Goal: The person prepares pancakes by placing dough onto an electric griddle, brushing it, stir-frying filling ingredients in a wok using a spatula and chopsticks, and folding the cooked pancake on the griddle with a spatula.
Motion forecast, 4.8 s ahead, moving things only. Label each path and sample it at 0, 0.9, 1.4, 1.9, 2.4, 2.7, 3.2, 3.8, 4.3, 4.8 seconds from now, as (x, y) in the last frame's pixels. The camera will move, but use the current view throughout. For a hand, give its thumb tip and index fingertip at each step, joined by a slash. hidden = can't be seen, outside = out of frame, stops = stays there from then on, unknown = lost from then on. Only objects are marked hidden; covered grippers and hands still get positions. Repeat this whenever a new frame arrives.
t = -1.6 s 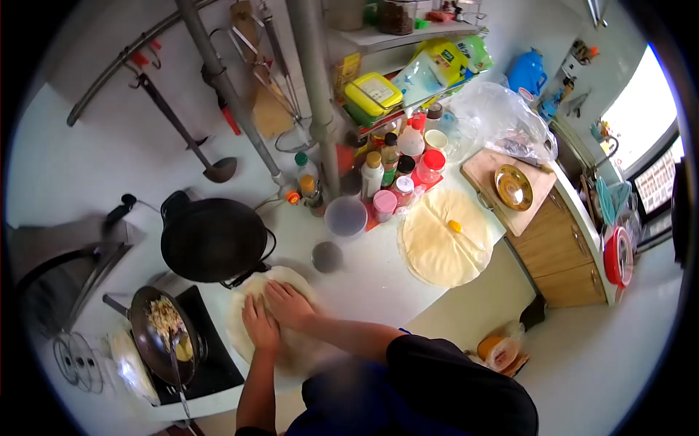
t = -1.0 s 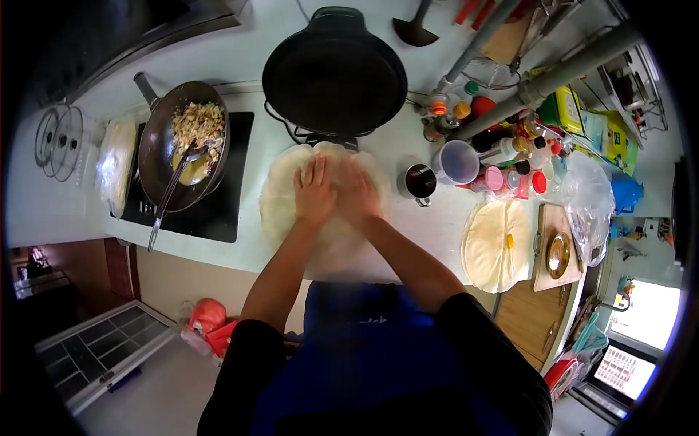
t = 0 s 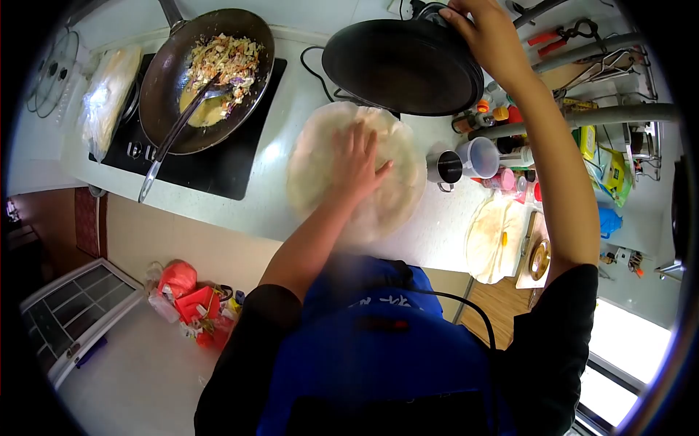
black electric griddle lid: (402, 68) (375, 137) (406, 72) (408, 70) (406, 73) (405, 74) (404, 78) (382, 112) (362, 172) (358, 173)
left hand: (388, 162)/(373, 131) (354, 217)/(348, 191) (382, 152)/(374, 122) (385, 148)/(378, 117) (385, 145)/(380, 116) (386, 145)/(383, 117) (385, 147)/(378, 120) (356, 184)/(345, 154) (289, 178)/(285, 175) (287, 186)/(287, 188)
right hand: (448, 12)/(457, 16) (415, 151)/(424, 144) (447, 9)/(457, 11) outside (446, 3)/(455, 6) (448, 10)/(459, 13) (451, 24)/(460, 25) (431, 114)/(439, 104) (379, 242)/(374, 233) (353, 254)/(350, 246)

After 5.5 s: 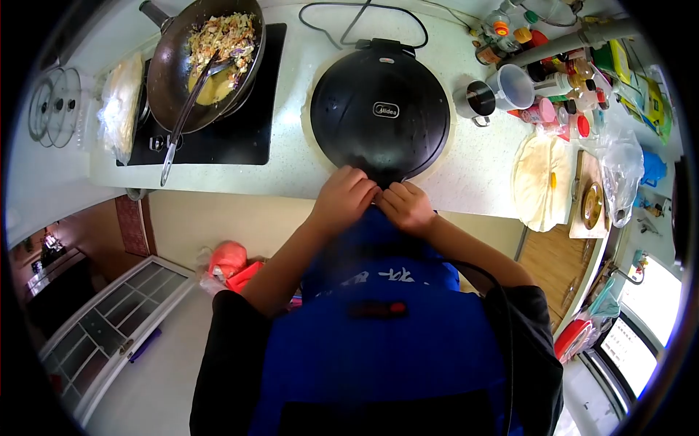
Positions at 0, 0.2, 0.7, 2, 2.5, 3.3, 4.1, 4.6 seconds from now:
yellow silicone basting brush: (554, 187) (554, 187) (554, 187) (559, 187) (552, 185) hidden (544, 206) (545, 217)
left hand: (376, 191)/(372, 189) (372, 196)/(370, 190) (390, 205)/(392, 189) (515, 185)/(506, 180) (510, 208)/(505, 208) (535, 219)/(543, 197) (518, 212)/(511, 203) (518, 197)/(514, 192)
right hand: (384, 206)/(379, 195) (387, 206)/(381, 194) (462, 199)/(467, 186) (562, 197)/(562, 196) (557, 193)/(555, 194) (545, 209)/(546, 208) (548, 216)/(549, 214) (551, 222)/(552, 219)

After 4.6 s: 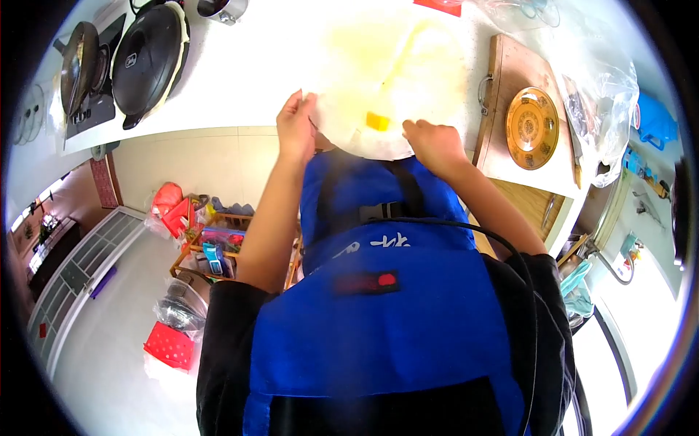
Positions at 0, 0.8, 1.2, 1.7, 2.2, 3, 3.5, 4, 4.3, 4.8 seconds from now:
yellow silicone basting brush: (391, 125) (402, 123) (421, 91) (436, 80) stops
left hand: (310, 94)/(310, 89) (268, 99)/(278, 103) (335, 65)/(325, 42) (356, 61)/(386, 44) (415, 65)/(429, 56) (172, 136)/(261, 114) (162, 225)/(158, 217) (157, 214)/(162, 209) (141, 182)/(147, 178) (66, 156)/(72, 150)
right hand: (406, 135)/(411, 131) (416, 134)/(422, 132) (436, 116)/(436, 106) (392, 114)/(390, 67) (513, 145)/(475, 48) (365, 82)/(382, 80) (225, 149)/(210, 131) (281, 132)/(275, 132) (306, 146)/(301, 145) (175, 126)/(177, 141)

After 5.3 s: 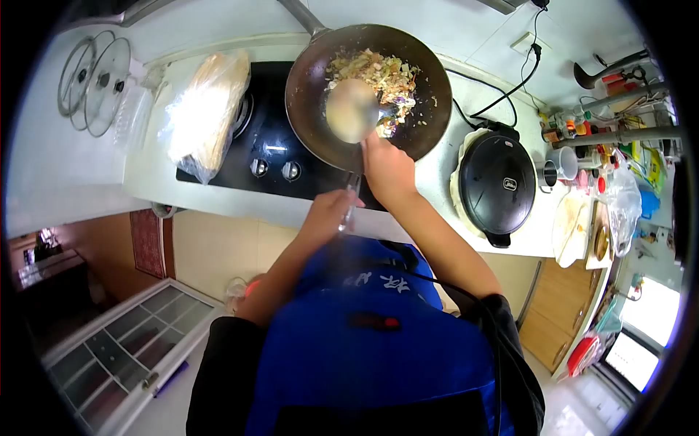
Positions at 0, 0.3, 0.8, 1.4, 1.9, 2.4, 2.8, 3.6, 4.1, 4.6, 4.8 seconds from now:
metal spatula: (356, 178) (348, 166) (338, 157) (337, 146) (337, 146) (340, 144) (334, 125) (334, 111) (333, 117) (329, 122) (325, 125)
pair of dark chopsticks: (366, 133) (373, 116) (378, 122) (406, 164) (392, 145) (410, 153) (400, 152) (420, 134) (429, 122) (435, 124) (435, 133)
left hand: (351, 191)/(360, 204) (343, 183)/(349, 194) (326, 173)/(330, 184) (333, 113)/(327, 110) (368, 154)/(358, 152) (319, 186)/(322, 159) (315, 151)/(318, 133) (313, 135)/(314, 119) (310, 143)/(312, 126) (308, 149)/(309, 132) (301, 155)/(301, 137)
right hand: (361, 145)/(371, 147) (355, 138)/(364, 131) (350, 135)/(355, 131) (391, 142)/(395, 141) (367, 161)/(365, 139) (408, 152)/(408, 141) (398, 147)/(401, 142) (417, 129)/(420, 122) (434, 119)/(434, 115) (444, 120)/(444, 118) (444, 124)/(444, 122)

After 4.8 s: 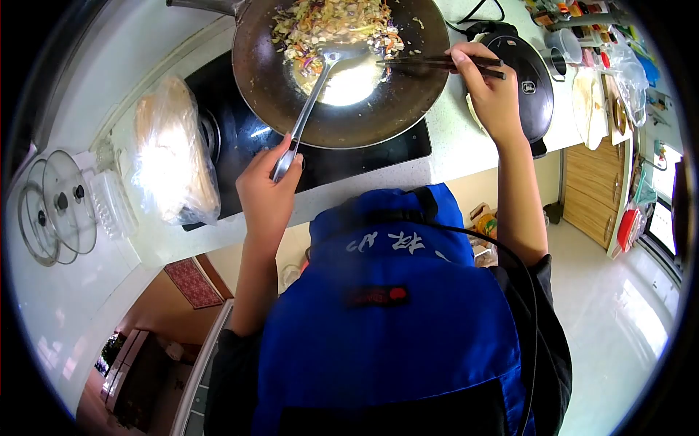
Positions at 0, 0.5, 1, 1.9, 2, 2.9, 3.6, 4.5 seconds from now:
metal spatula: (308, 109) (301, 178) (316, 110) (317, 101) (317, 101) (315, 100) (314, 103) (319, 103)
pair of dark chopsticks: (441, 64) (436, 82) (439, 88) (408, 100) (404, 88) (432, 11) (424, 28) outside
left hand: (299, 159)/(287, 137) (290, 236)/(281, 211) (315, 156)/(303, 137) (318, 145)/(306, 143) (318, 145)/(305, 144) (312, 145)/(301, 149) (311, 151)/(302, 148) (317, 155)/(309, 150)
right hand: (455, 55)/(451, 51) (449, 76)/(445, 72) (448, 95)/(448, 84) (416, 99)/(416, 94) (412, 89)/(413, 84) outside/(433, 2) (414, 10)/(419, 18) outside

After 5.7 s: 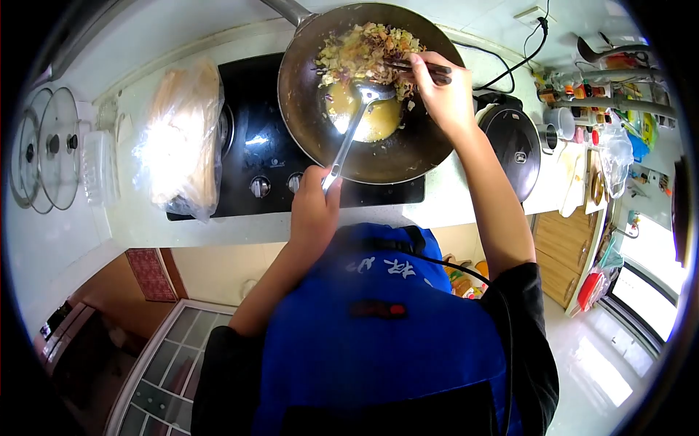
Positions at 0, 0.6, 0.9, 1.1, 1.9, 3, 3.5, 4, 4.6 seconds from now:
pair of dark chopsticks: (413, 68) (380, 95) (425, 95) (415, 62) (454, 86) (381, 113) (384, 73) (431, 75) (480, 150)
right hand: (411, 60)/(411, 65) (374, 115)/(377, 108) (418, 84)/(421, 88) (413, 57)/(414, 59) (460, 89)/(459, 81) (374, 112)/(376, 101) (386, 74)/(384, 66) (448, 74)/(439, 70) (473, 136)/(469, 135)

